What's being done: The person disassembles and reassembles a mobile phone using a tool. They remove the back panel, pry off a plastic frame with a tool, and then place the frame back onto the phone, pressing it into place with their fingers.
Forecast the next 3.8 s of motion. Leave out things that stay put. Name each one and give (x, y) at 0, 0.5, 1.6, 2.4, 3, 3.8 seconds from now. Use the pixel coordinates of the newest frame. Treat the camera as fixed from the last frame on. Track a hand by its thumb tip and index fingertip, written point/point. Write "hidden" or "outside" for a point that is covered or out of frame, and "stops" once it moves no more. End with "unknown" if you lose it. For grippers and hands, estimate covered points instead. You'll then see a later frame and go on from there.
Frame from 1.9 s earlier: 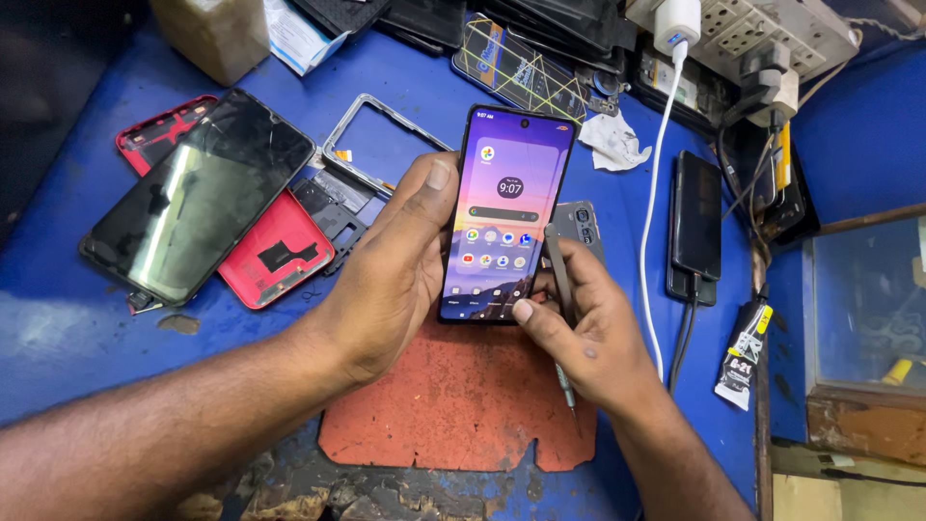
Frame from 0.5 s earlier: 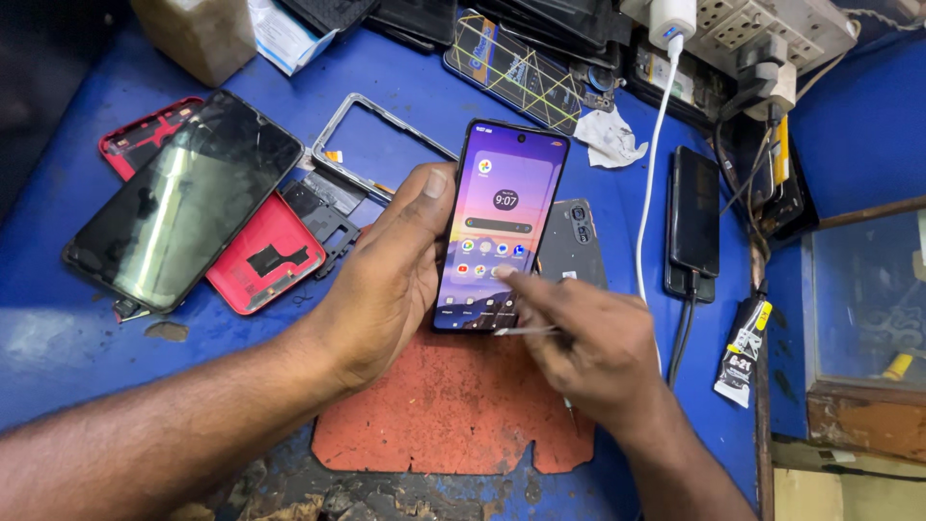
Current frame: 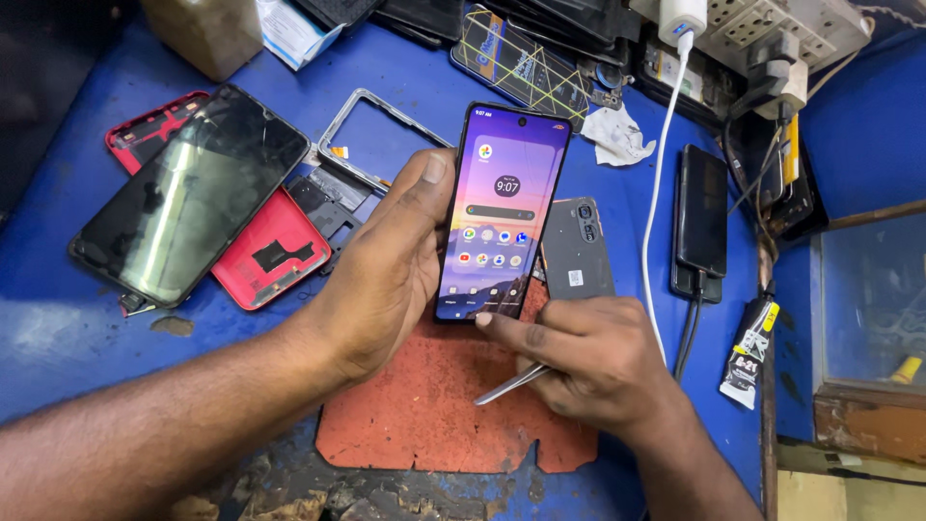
black smartphone with open back: (501, 216) (502, 217) (503, 245) (568, 306) (564, 318) (560, 319)
metal tweezers: (521, 381) (526, 393) (569, 315) (775, 300) (741, 383) (747, 399)
left hand: (428, 161)/(491, 175) (425, 158)/(492, 171) (544, 308)/(502, 177) (564, 356)/(591, 220) (566, 386)/(582, 244) (560, 389)/(574, 251)
right hand: (517, 349)/(488, 319) (519, 358)/(491, 325) (523, 323)/(529, 279) (694, 297)/(720, 278) (625, 317)/(690, 313) (630, 327)/(690, 322)

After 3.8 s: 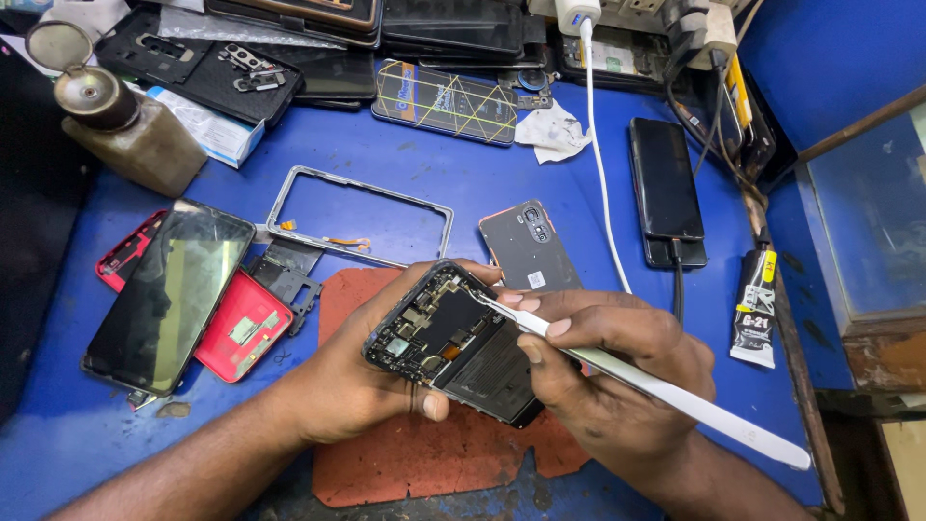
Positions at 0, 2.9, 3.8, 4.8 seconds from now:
black smartphone with open back: (463, 344) (440, 344) stops
left hand: (449, 417)/(481, 271) (486, 431)/(416, 265) (482, 429)/(401, 266) (482, 425)/(411, 268)
right hand: (527, 336)/(569, 318) (548, 309)/(517, 262) (554, 315)/(526, 263) (523, 319)/(498, 264)

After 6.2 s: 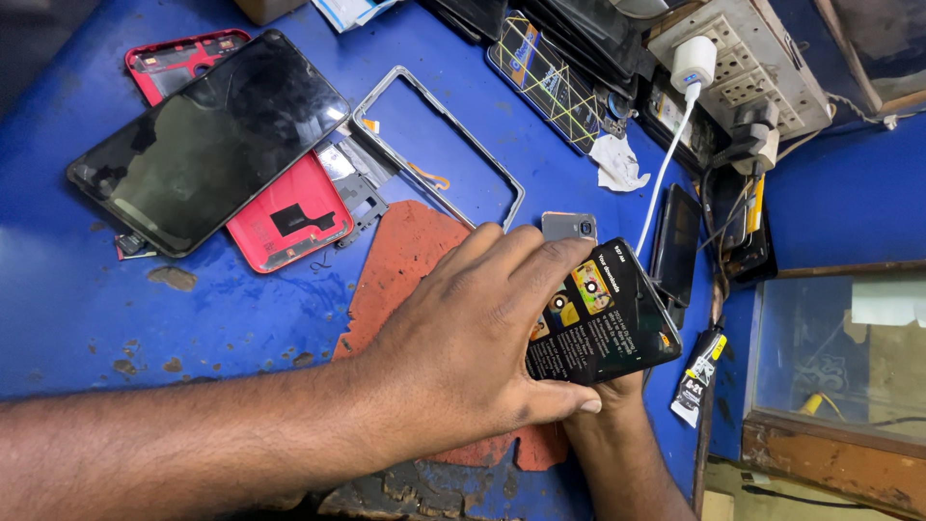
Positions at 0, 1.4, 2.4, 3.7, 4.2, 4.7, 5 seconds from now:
black smartphone with open back: (570, 320) (560, 271) (588, 325) (593, 333) (564, 332) (562, 329) (556, 328)
metal tweezers: hidden (681, 292) (782, 347) (789, 359) (762, 366) (744, 373) (741, 374)
left hand: (586, 413)/(580, 240) (557, 340)/(570, 179) (589, 337)/(603, 273) (600, 315)/(604, 285) (553, 345)/(561, 296) (552, 346)/(557, 283) (550, 345)/(552, 271)
right hand: (599, 337)/(581, 268) (651, 277)/(657, 263) (704, 320)/(733, 322) (716, 318)/(732, 321) (692, 333)/(724, 329) (673, 327)/(714, 332) (670, 326)/(719, 330)

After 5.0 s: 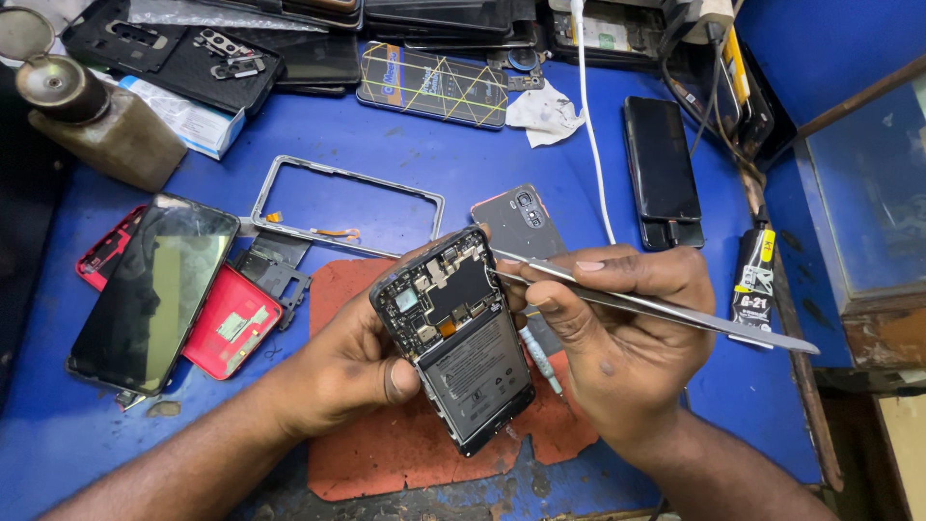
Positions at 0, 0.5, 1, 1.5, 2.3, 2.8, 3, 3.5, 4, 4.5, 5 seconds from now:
black smartphone with open back: (457, 340) (461, 332) (474, 327) (476, 348) stops
metal tweezers: (651, 305) (646, 304) (627, 266) (560, 243) (537, 227) stops
left hand: (411, 374)/(461, 276) (444, 407)/(463, 235) (464, 422)/(458, 241) (513, 420)/(468, 255) (512, 414)/(450, 254) (514, 415)/(447, 249) (515, 417)/(449, 251) (519, 416)/(451, 253) (517, 415)/(451, 254) (516, 411)/(436, 258) (519, 408)/(444, 265)
right hand: (549, 291)/(606, 268) (548, 295)/(594, 271) (548, 273)/(583, 248) (537, 254)/(528, 245) (533, 238)/(510, 233) (528, 241)/(508, 237) (527, 239)/(507, 235) (527, 240)/(507, 236) (525, 242)/(506, 237) (540, 235)/(523, 230) (541, 233)/(524, 226)

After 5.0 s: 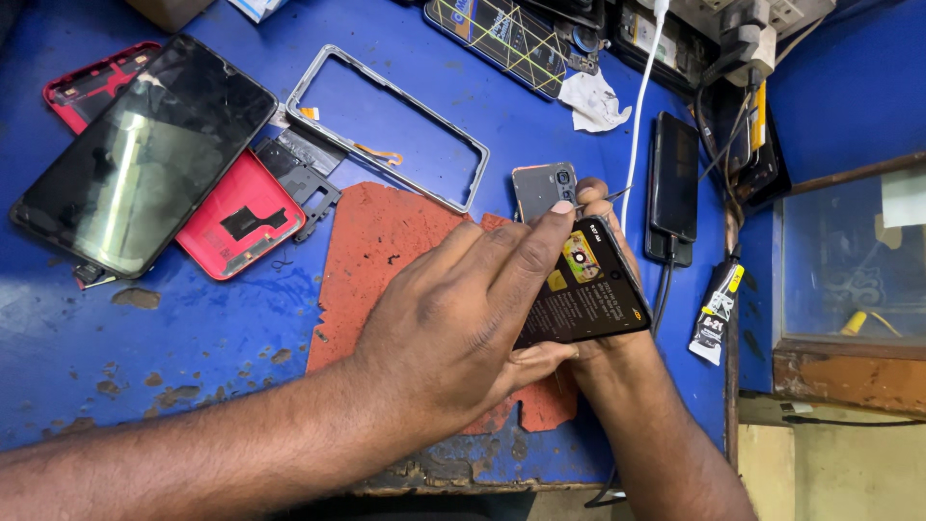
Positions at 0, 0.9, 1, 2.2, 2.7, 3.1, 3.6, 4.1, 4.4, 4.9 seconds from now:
black smartphone with open back: (561, 294) (558, 288) (557, 287) (544, 294) (534, 293) (531, 290) (520, 287) (506, 286) stops
metal tweezers: (598, 200) (644, 197) (661, 196) (764, 292) (747, 303) (737, 312) (729, 334) (729, 337) (728, 336) (721, 333)
left hand: (567, 364)/(559, 202) (561, 367)/(559, 194) (564, 368)/(560, 192) (530, 282)/(576, 234) (529, 268)/(559, 196) (528, 259)/(557, 189) (517, 229)/(553, 192) (519, 216)/(547, 192) stops
right hand: (603, 206)/(586, 195) (643, 183)/(636, 187) (654, 185)/(649, 187) (659, 245)/(708, 249) (635, 244)/(695, 243) (626, 245)/(688, 247) (611, 258)/(666, 256) (607, 260)/(658, 261) stops

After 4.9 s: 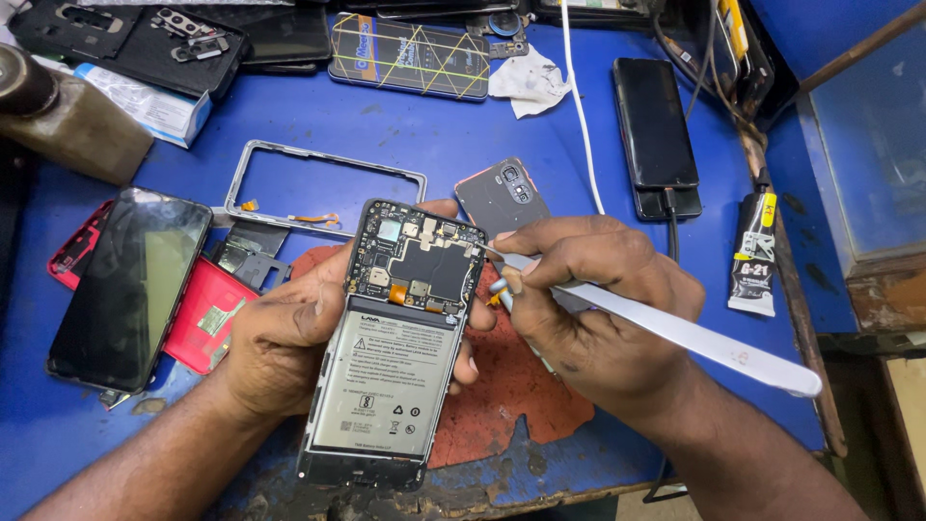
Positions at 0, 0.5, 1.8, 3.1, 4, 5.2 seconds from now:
black smartphone with open back: (395, 340) (394, 340) (398, 343) (461, 327) (468, 324) (473, 320)
metal tweezers: (647, 317) (647, 315) (647, 299) (553, 203) (553, 199) (557, 194)
left hand: (315, 294)/(452, 216) (314, 299)/(449, 210) (325, 302)/(444, 212) (482, 394)/(460, 262) (490, 390)/(461, 256) (495, 388)/(463, 253)
right hand: (508, 268)/(551, 261) (504, 268)/(546, 258) (507, 263)/(545, 255) (545, 234)/(539, 211) stops

